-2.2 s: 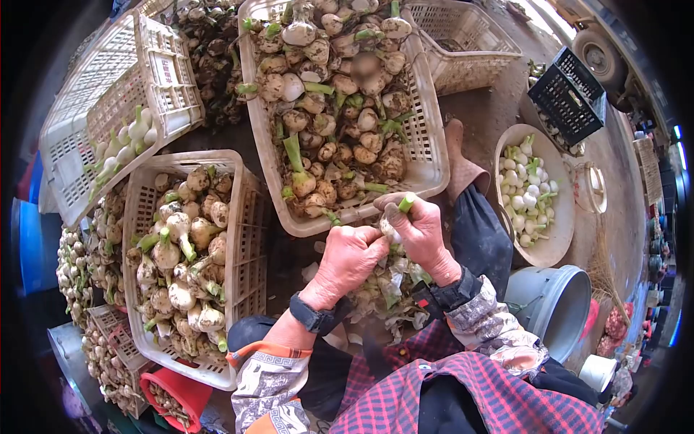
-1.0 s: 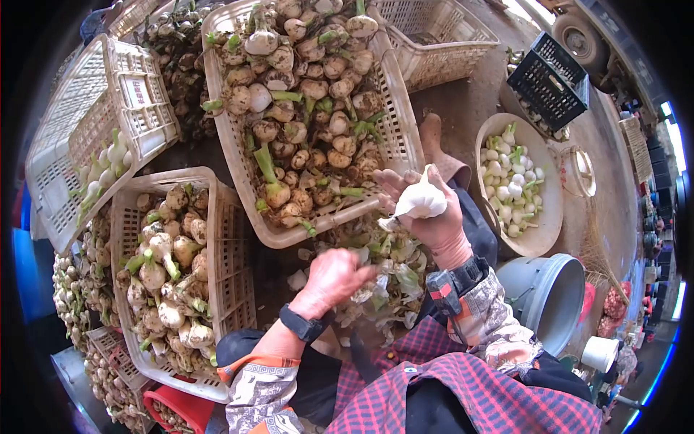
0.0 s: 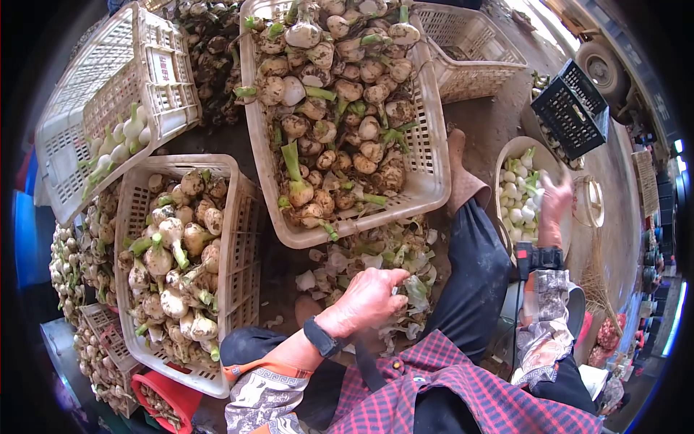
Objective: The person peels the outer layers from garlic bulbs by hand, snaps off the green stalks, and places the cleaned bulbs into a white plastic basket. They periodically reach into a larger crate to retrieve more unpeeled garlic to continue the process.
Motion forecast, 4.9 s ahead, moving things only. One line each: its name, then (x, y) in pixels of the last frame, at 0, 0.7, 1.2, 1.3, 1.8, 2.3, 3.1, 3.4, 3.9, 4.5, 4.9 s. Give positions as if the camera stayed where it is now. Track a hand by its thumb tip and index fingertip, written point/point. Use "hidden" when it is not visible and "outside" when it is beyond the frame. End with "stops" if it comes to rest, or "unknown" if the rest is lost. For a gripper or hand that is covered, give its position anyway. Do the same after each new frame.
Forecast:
garlic bulb with green stalk: hidden (367, 145) (360, 231) (357, 231) (347, 228) (370, 228) (370, 234) (384, 237) (415, 233) (416, 214) (510, 188)
left hand: (402, 299)/(407, 273) (371, 218)/(370, 210) (344, 218)/(338, 210) (334, 226)/(328, 216) (322, 221)/(320, 209) (345, 220)/(348, 226) (366, 251)/(364, 255) (356, 237)/(351, 247) (388, 256)/(383, 220) (385, 265)/(379, 263) (402, 295)/(382, 295)
right hand: (539, 168)/(543, 161) (369, 164)/(361, 126) (373, 239)/(354, 218) (373, 237)/(358, 211) (358, 237)/(349, 211) (373, 196)/(362, 193) (369, 225)/(363, 216) (414, 200)/(383, 204) (431, 195)/(400, 199) (431, 193)/(403, 192) (521, 175)/(515, 176)

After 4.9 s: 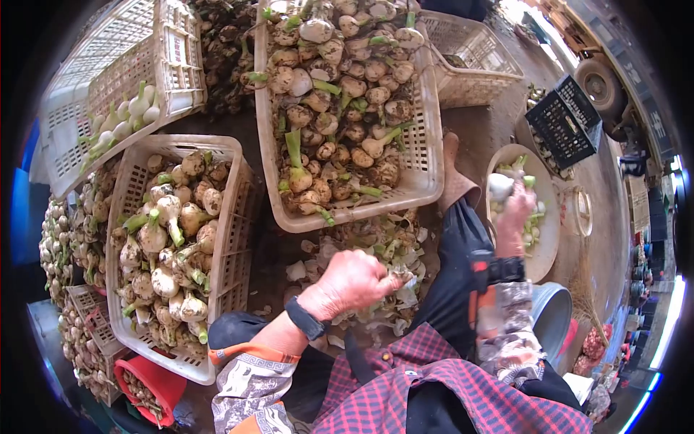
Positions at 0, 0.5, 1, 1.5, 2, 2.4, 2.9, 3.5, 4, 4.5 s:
garlic bulb with green stalk: hidden (364, 155) (377, 219) (371, 251) (380, 228) (425, 202) (391, 241) (435, 218) hidden hidden
garlic bulb with long green stalk: hidden hidden hidden hidden hidden hidden hidden hidden (387, 175) (367, 221)
left hand: (396, 279)/(376, 280) (390, 262)/(389, 240) (351, 212)/(353, 203) (359, 234)/(363, 217) (351, 231)/(349, 216) (367, 260)/(372, 249) (378, 252)/(371, 250) (383, 272)/(373, 272) (378, 253)/(381, 246) (359, 220)/(359, 205)
right hand: (511, 175)/(506, 176) (379, 160)/(363, 144) (371, 238)/(386, 198) (385, 259)/(377, 240) (406, 202)/(388, 207) (436, 182)/(418, 181) (388, 212)/(373, 218) (471, 183)/(436, 176) (387, 188)/(384, 176) (371, 225)/(376, 186)

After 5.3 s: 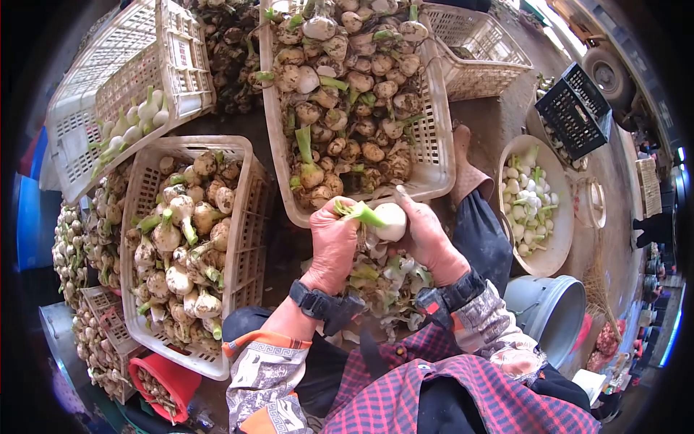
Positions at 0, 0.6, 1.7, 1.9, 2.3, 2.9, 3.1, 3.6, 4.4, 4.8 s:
garlic bulb with long green stalk: (388, 221) (429, 205) (427, 231) (421, 216) (409, 218) (435, 217) (513, 199) hidden hidden hidden
garlic bulb with pale stalk: hidden hidden hidden hidden hidden hidden hidden (387, 81) (372, 213) (386, 211)
left hand: (359, 209)/(363, 204) (401, 255)/(395, 237) (409, 240)/(412, 224) (403, 237)/(404, 218) (399, 230)/(397, 225) (374, 220)/(374, 235) (387, 255)/(393, 242) (392, 236)/(395, 230) (351, 199)/(348, 182) (353, 211)/(352, 201)
right hand: (401, 193)/(381, 197) (445, 181)/(420, 180) (453, 187)/(414, 179) (441, 192)/(414, 186) (419, 196)/(401, 189) (464, 183)/(429, 178) (521, 184)/(519, 174) (384, 103)/(380, 77) (376, 222)/(374, 197) (392, 182)/(373, 196)

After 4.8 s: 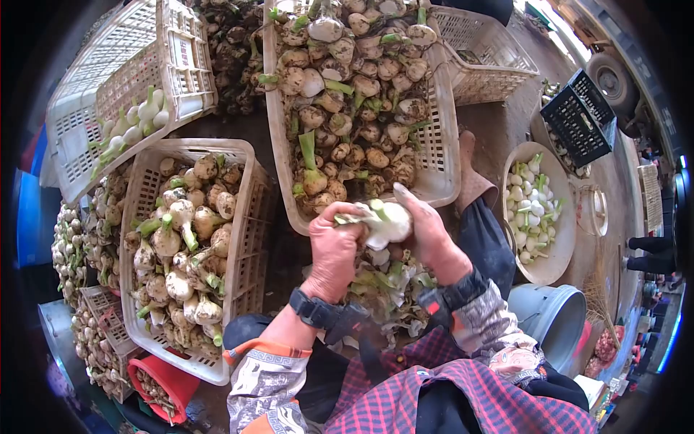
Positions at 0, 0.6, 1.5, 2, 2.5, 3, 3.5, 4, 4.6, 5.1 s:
garlic bulb with pale stalk: (391, 222) (414, 218) (451, 217) (407, 204) (407, 210) (550, 188) hidden hidden hidden hidden
large garlic bulb: (412, 110) (412, 110) (412, 110) (412, 110) (412, 110) (412, 110) (409, 108) (387, 222) (395, 217) (389, 231)
left hand: (357, 222)/(357, 212) (396, 242)/(390, 224) (396, 261)/(393, 256) (400, 229)/(389, 211) (391, 228)/(382, 228) (389, 261)/(398, 251) (393, 238)/(393, 233) (365, 206)/(369, 196) (363, 219)/(365, 204) (375, 228)/(380, 213)
right hand: (398, 193)/(378, 206) (416, 188)/(398, 186) (471, 181)/(438, 176) (441, 197)/(414, 186) (434, 204)/(414, 196) (543, 176)/(549, 165) (413, 119)/(409, 99) (387, 245)/(399, 185) (410, 195)/(387, 194) (385, 234)/(381, 210)

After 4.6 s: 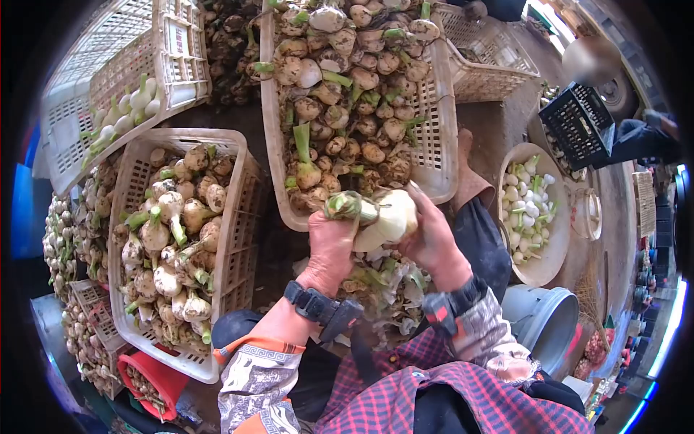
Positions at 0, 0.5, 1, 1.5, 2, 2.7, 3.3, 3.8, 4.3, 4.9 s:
large garlic bulb: (391, 215) (384, 229) (440, 217) (389, 237) (419, 237) (445, 210) (422, 199) (394, 207) (404, 200) (81, 147)
left hand: (358, 216)/(361, 200) (371, 226)/(376, 210) (389, 270)/(378, 250) (388, 242)/(388, 246) (373, 232)/(369, 233) (402, 257)/(391, 237) (392, 238)/(391, 243) (386, 232)/(380, 227) (380, 270)/(388, 246) (354, 226)/(356, 219)
right hand: (408, 192)/(383, 191) (381, 232)/(378, 207) (462, 207)/(437, 188) (398, 223)/(402, 208) (439, 208)/(421, 209) (474, 189)/(445, 183) (444, 189)/(426, 182) (427, 196)/(407, 194) (427, 182)/(401, 181) (290, 232)/(276, 206)

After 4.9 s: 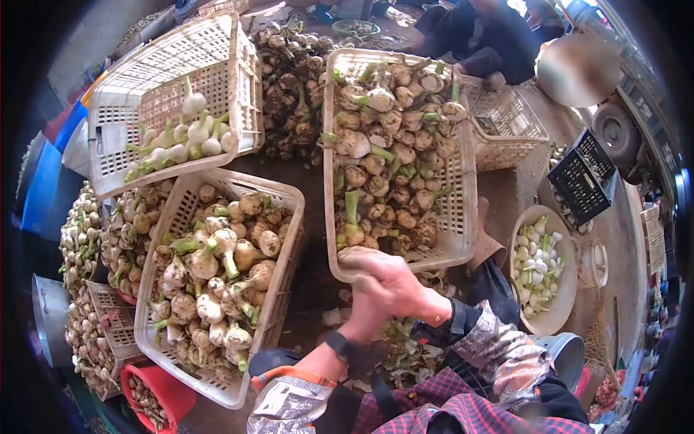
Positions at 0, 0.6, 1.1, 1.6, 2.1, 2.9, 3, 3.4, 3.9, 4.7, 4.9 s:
garlic bulb with green stalk: hidden (448, 115) (412, 242) (417, 268) (424, 273) (444, 278) (436, 288) (437, 287) (467, 274) (458, 301) (460, 298)
left hand: (398, 278)/(399, 273) (414, 286)/(411, 264) (412, 258)/(405, 227) (399, 259)/(397, 240) (398, 273)/(398, 258) (433, 284)/(425, 277) (430, 288)/(427, 291) (422, 286)/(421, 286) (431, 312)/(427, 284) (454, 309)/(450, 307) (450, 303)/(449, 308)
right hand: (356, 278)/(344, 256) (436, 133)/(437, 108) (423, 232)/(432, 228) (414, 286)/(439, 247) (438, 255)/(417, 271) (465, 256)/(444, 251) (438, 270)/(432, 264) (450, 260)/(437, 257) (490, 249)/(456, 248) (481, 267)/(445, 272) (483, 266)/(447, 265)

